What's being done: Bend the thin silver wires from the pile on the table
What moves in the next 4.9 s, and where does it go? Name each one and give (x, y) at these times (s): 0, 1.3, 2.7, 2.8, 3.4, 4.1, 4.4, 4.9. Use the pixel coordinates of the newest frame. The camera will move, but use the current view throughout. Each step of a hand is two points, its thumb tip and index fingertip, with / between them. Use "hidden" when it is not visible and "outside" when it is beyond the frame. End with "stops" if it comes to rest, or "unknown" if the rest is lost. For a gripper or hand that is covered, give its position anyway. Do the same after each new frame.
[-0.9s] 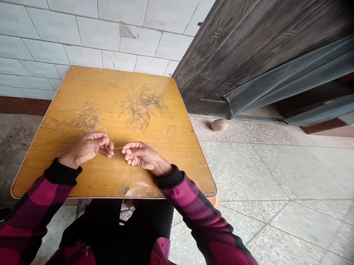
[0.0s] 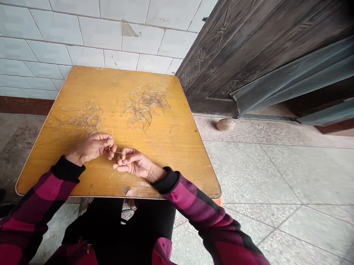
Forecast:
thin silver wire: (118, 153) (130, 152) (133, 154) (133, 154) (131, 153) hidden hidden hidden
thin silver wire: hidden hidden hidden hidden hidden (115, 138) (118, 146) (124, 132)
left hand: (114, 142)/(112, 149) (124, 150)/(125, 135) (103, 133)/(103, 124) (95, 128)/(97, 127) (101, 141)/(102, 145) (115, 141)/(115, 145) (118, 143)/(116, 150) (122, 152)/(122, 148)
right hand: (121, 163)/(123, 158) (130, 156)/(131, 155) (142, 154)/(147, 159) (140, 159)/(145, 163) (138, 158)/(140, 162) (125, 140)/(123, 136) (119, 146)/(118, 140) (129, 132)/(129, 134)

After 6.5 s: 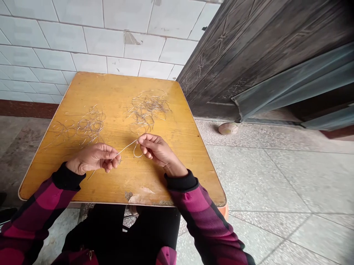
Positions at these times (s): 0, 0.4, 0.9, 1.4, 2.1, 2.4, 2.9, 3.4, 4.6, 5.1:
thin silver wire: (130, 144) (129, 143) (118, 143) (112, 153) (114, 163) (120, 147) (120, 157) (118, 152) (118, 157) (118, 158)
left hand: (117, 156)/(117, 161) (116, 152)/(117, 155) (106, 140)/(106, 139) (108, 144)/(108, 144) (115, 152)/(114, 157) (106, 136)/(110, 143) (122, 152)/(119, 158) (113, 143)/(110, 148) stops
right hand: (138, 140)/(139, 143) (137, 140)/(136, 142) (124, 155)/(118, 144) (120, 166)/(111, 159) (123, 172)/(113, 172) (127, 157)/(119, 154) (122, 159)/(122, 160) (131, 164)/(123, 159) (127, 159)/(122, 160) (122, 170)/(122, 168)

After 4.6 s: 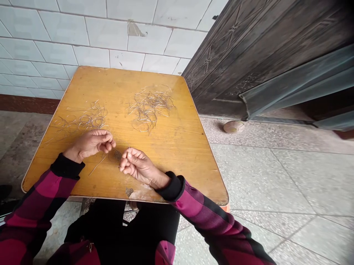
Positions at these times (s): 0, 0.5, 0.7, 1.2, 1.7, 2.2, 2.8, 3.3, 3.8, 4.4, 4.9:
thin silver wire: (119, 153) (120, 155) (123, 156) (124, 158) (119, 165) (119, 160) (126, 154) (141, 144) (142, 162) stops
thin silver wire: (100, 162) (100, 162) (100, 162) (100, 162) (103, 161) (103, 162) (118, 145) (110, 152) (104, 159) (109, 159) (112, 152)
left hand: (114, 138)/(111, 143) (115, 137)/(111, 142) (114, 136)/(111, 142) (115, 138)/(111, 144) (119, 141)/(114, 147) (120, 140)/(114, 147) (123, 143)/(122, 146) (119, 144)/(119, 146) (108, 145)/(108, 147) (114, 156)/(115, 158) (108, 153)/(109, 159)
right hand: (128, 156)/(123, 157) (124, 166)/(123, 164) (124, 167)/(122, 165) (122, 162)/(117, 159) (121, 167)/(116, 165) (124, 165)/(118, 157) (125, 153)/(126, 149) (143, 155)/(144, 152) (154, 139)/(154, 142) (154, 130)/(155, 133) (154, 127)/(156, 130)

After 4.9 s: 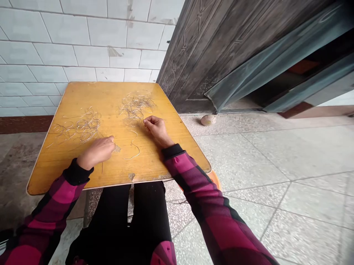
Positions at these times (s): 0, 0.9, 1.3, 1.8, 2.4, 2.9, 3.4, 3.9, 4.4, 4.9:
thin silver wire: (138, 150) (134, 144) (132, 141) (131, 138) (138, 106) hidden hidden hidden hidden hidden
thin silver wire: (111, 146) (111, 127) (116, 128) (116, 130) (115, 128) (121, 134) (127, 134) (131, 131) (127, 133) (122, 127)
left hand: (108, 148)/(109, 154) (112, 125)/(110, 128) (111, 124)/(109, 127) (111, 125)/(110, 128) (109, 123)/(108, 126) (120, 131)/(120, 137) (121, 138)/(121, 138) (127, 141)/(125, 144) (123, 138)/(122, 140) (108, 131)/(111, 128)
right hand: (143, 121)/(145, 124) (128, 164)/(126, 157) (127, 157)/(127, 157) (132, 151)/(133, 154) (144, 107)/(143, 109) (125, 132)/(122, 132) (132, 131)/(131, 131) (134, 129)/(134, 129) (131, 132)/(128, 133) (128, 135)/(123, 135)

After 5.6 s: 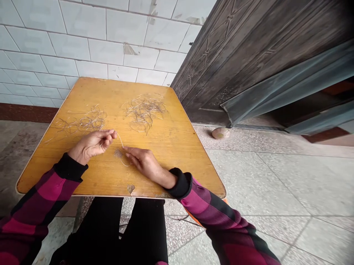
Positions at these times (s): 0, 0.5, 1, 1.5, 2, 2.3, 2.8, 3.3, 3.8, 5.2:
thin silver wire: (121, 141) (121, 157) (122, 152) (122, 155) (128, 144) (125, 144) (123, 135) (122, 135) (120, 150) (134, 153)
left hand: (110, 133)/(112, 132) (124, 148)/(122, 151) (122, 144)/(120, 147) (120, 141)/(123, 148) (128, 149)/(124, 155) (126, 144)/(124, 148) (121, 136)/(120, 139) (119, 136)/(119, 138) (120, 136)/(120, 137) (135, 149)/(132, 154)
right hand: (127, 155)/(121, 149) (128, 166)/(117, 167) (129, 162)/(121, 162) (128, 165)/(119, 165) (130, 153)/(126, 155) (130, 151)/(128, 148) (131, 155)/(128, 153) (128, 156)/(123, 155) (124, 159)/(125, 153) (136, 158)/(135, 156)

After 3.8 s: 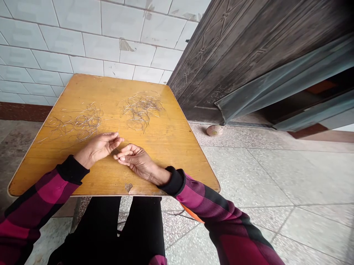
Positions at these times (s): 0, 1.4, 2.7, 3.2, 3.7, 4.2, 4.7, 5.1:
thin silver wire: (117, 149) (131, 152) (128, 155) (128, 156) (135, 153) (139, 137) (148, 116) hidden
thin silver wire: hidden hidden hidden hidden (57, 111) (86, 103) (85, 98) (87, 90)
left hand: (117, 135)/(117, 135) (132, 148)/(129, 153) (82, 135)/(84, 138) unknown
right hand: (121, 158)/(122, 152) (133, 157)/(132, 154) (140, 148)/(143, 149) (132, 160)/(136, 160) (141, 155)/(138, 160) (146, 141)/(146, 143) (151, 121)/(151, 118) (152, 117)/(151, 114)

